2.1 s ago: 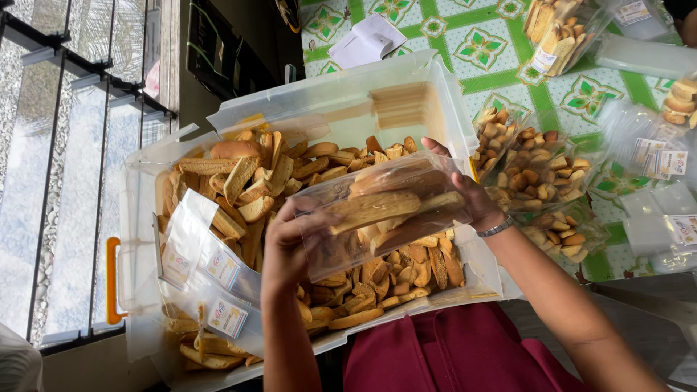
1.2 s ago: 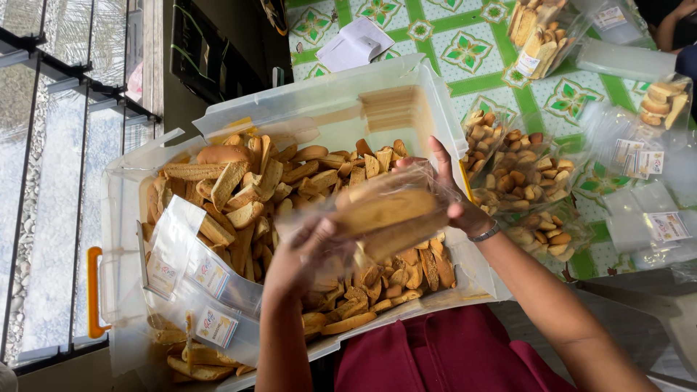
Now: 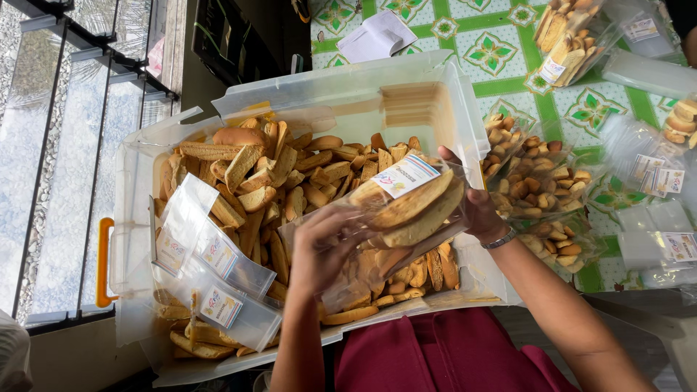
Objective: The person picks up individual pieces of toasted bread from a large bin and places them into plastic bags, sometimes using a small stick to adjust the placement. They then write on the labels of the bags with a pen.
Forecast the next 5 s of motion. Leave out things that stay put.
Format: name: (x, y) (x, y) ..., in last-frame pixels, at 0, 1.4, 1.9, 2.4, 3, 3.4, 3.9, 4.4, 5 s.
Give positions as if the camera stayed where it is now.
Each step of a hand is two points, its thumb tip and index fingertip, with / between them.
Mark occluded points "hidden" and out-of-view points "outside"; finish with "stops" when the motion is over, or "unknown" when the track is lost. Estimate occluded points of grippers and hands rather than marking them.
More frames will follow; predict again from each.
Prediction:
clear bag of long toast slices: (397, 212) (392, 203) (394, 200) (393, 197) (409, 205) (385, 214) (542, 209) (611, 355) (511, 255)
left hand: (372, 235)/(369, 216) (345, 228)/(346, 212) (368, 204)/(379, 177) (366, 205)/(358, 176) (386, 222)/(393, 198) (381, 224)/(384, 211) (537, 225)/(566, 219) (655, 377)/outside (387, 249)/(386, 233)
right hand: (469, 193)/(441, 151) (463, 167)/(434, 146) (464, 158)/(425, 163) (460, 169)/(430, 160) (460, 152)/(425, 153) (426, 166)/(392, 182) (605, 190)/(601, 168) (671, 361)/(673, 351) (528, 254)/(527, 252)

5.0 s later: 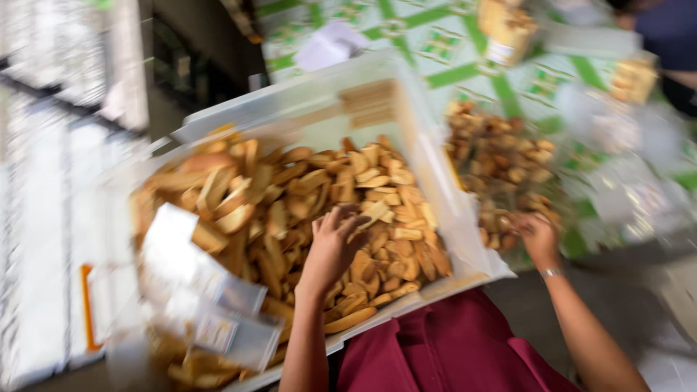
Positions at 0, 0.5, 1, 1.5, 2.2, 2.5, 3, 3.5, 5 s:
clear bag of long toast slices: (503, 229) (519, 207) (512, 214) (498, 165) (442, 164) stops
wide filled bag of toast: (512, 161) (512, 161) (512, 161) (514, 108) (451, 113) stops
small filled bag of toast: (541, 209) (541, 209) (541, 209) (552, 129) (476, 133) stops
empty clear labeled plastic bag: (166, 242) (166, 242) (166, 242) (166, 242) (115, 272) (107, 227) (307, 253) (309, 254) (333, 250)
left hand: (371, 238)/(369, 222) (341, 254)/(336, 239) (338, 261)/(333, 246) (340, 295)/(330, 278) (171, 237)/(127, 241) (158, 220)/(154, 216) (336, 256)/(346, 245) (339, 246)/(340, 243) (347, 255)/(339, 249)
right hand: (518, 226)/(517, 225) (555, 228)/(562, 236) (548, 221)/(517, 236) (545, 168)/(500, 188) (478, 170)/(475, 171) (495, 188)/(483, 177) (359, 246)/(353, 229) (360, 245)/(346, 232) (353, 250)/(349, 235)

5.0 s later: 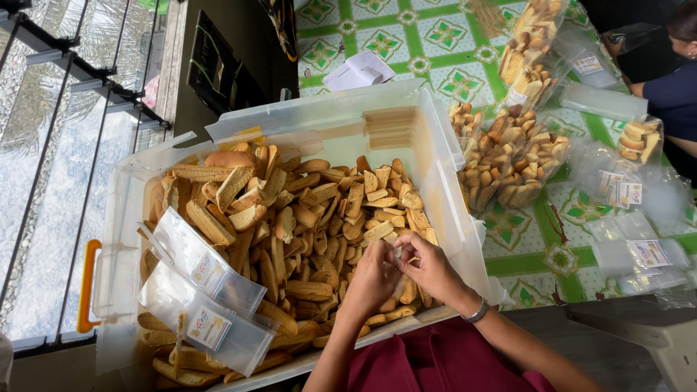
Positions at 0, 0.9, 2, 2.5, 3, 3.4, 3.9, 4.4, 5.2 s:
empty clear labeled plastic bag: (396, 256) (350, 242) (353, 247) (414, 148) (381, 156) (375, 166) (393, 190) (396, 196) (398, 246)
long golden toast piece: hidden hidden hidden hidden hidden hidden (309, 278) (302, 282) (360, 271)
left hand: (393, 266)/(386, 260) (370, 205)/(370, 205) (407, 227)/(408, 187) (317, 264)/(330, 251) (316, 295)/(335, 279) (339, 281)/(351, 268) (297, 278)/(300, 276) (311, 260)/(304, 265) (285, 254)/(286, 243)
right hand: (397, 263)/(395, 248) (349, 299)/(333, 291) (388, 183)/(365, 177) (449, 132)/(425, 133) (447, 137)/(425, 137) (436, 138)/(419, 142) (401, 166)/(409, 155) (397, 174)/(407, 160) (372, 250)/(367, 256)

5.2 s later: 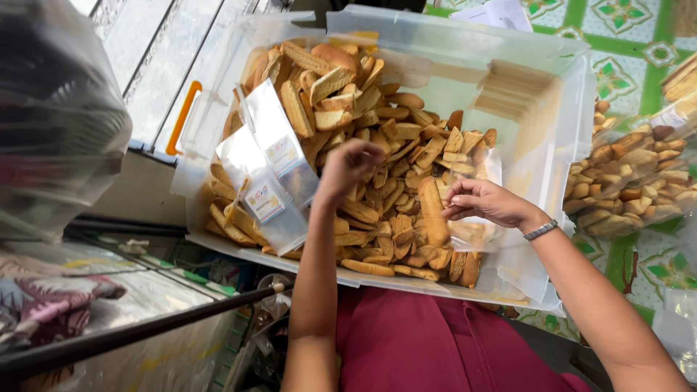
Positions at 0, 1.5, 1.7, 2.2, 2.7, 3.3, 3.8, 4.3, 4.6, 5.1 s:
empty clear labeled plastic bag: (477, 207) (468, 225) stops
small knife: (242, 107) hidden (272, 69) (460, 127) (461, 150) (461, 161) (436, 150) (444, 156) (426, 140) (441, 130)
dark browned toast piece: hidden (422, 165) (433, 146) (466, 148) (460, 151) (464, 154) (463, 151) (470, 150) (467, 143) (467, 142)
left hand: (377, 162)/(382, 153) (240, 106)/(233, 101) (268, 94)/(265, 87) (451, 132)/(439, 145) (450, 152)/(448, 166) (447, 167)/(441, 184) (427, 159)/(424, 175) (434, 161)/(433, 175) (419, 150)/(420, 140) (433, 141)/(426, 126)
right hand: (455, 197)/(446, 201) (432, 197)/(415, 176) (433, 152)/(439, 141) (473, 142)/(463, 135) (468, 143)/(460, 146) (470, 144)/(465, 145) (465, 146)/(466, 150) (471, 142)/(480, 144) (470, 142)/(469, 139) (466, 144)/(467, 139)

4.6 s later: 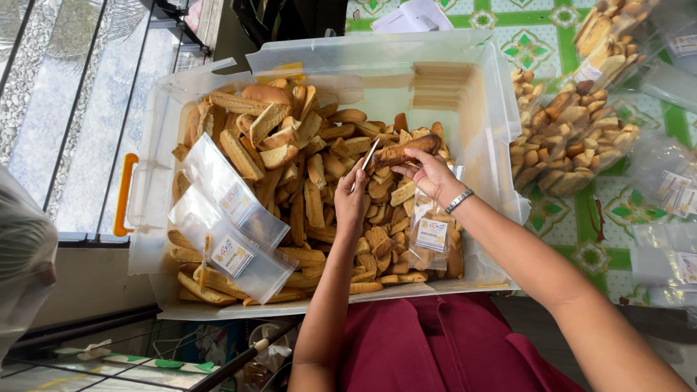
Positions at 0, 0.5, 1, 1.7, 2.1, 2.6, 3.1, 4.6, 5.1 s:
small knife: (369, 157) (379, 145) (352, 139) (348, 155) (393, 163) (391, 165) (382, 160) (356, 154) (356, 154)
dark browned toast piece: (406, 151) (404, 152) (403, 152) (403, 148) (394, 167) (398, 174) (398, 171) (398, 167) (396, 177)
left hand: (361, 171)/(361, 160) (369, 161)/(361, 148) (348, 147)/(347, 138) (346, 172)/(348, 168) (378, 175)/(378, 170) (376, 172)/(377, 172) (374, 174)/(375, 173) (347, 168)/(349, 170) (346, 161)/(349, 162)
right hand: (408, 150)/(407, 147) (403, 154)/(404, 149) (405, 154)/(404, 150) (403, 153)/(401, 149) (391, 172)/(387, 168) (393, 175)/(389, 173) (397, 172)/(391, 169) (398, 175)/(388, 157) (397, 171)/(383, 166)

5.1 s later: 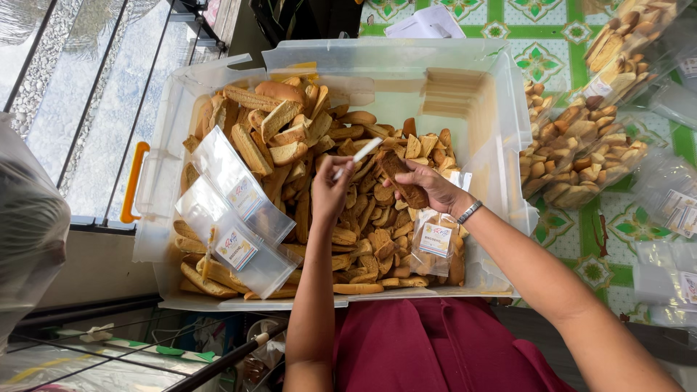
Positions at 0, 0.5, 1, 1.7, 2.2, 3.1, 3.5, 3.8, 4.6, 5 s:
small knife: (363, 154) (368, 163) (376, 166) (374, 154) (356, 154) (356, 165) (257, 139) hidden hidden hidden
left hand: (352, 160)/(355, 162) (355, 168)/(356, 168) (362, 173)/(363, 173) (359, 165)/(361, 165) (351, 168)/(352, 173) (349, 174)/(348, 177) (252, 155)/(243, 152) (223, 167)/(211, 165) (384, 202)/(376, 190) (394, 219)/(386, 203)
right hand: (402, 172)/(388, 167) (403, 174)/(393, 177) (404, 174)/(394, 180) (399, 174)/(388, 174) (393, 179)/(395, 166) (392, 185)/(397, 162) (399, 188)/(404, 165) (407, 179)/(418, 150) (439, 189)/(445, 158) (430, 184)/(434, 185)

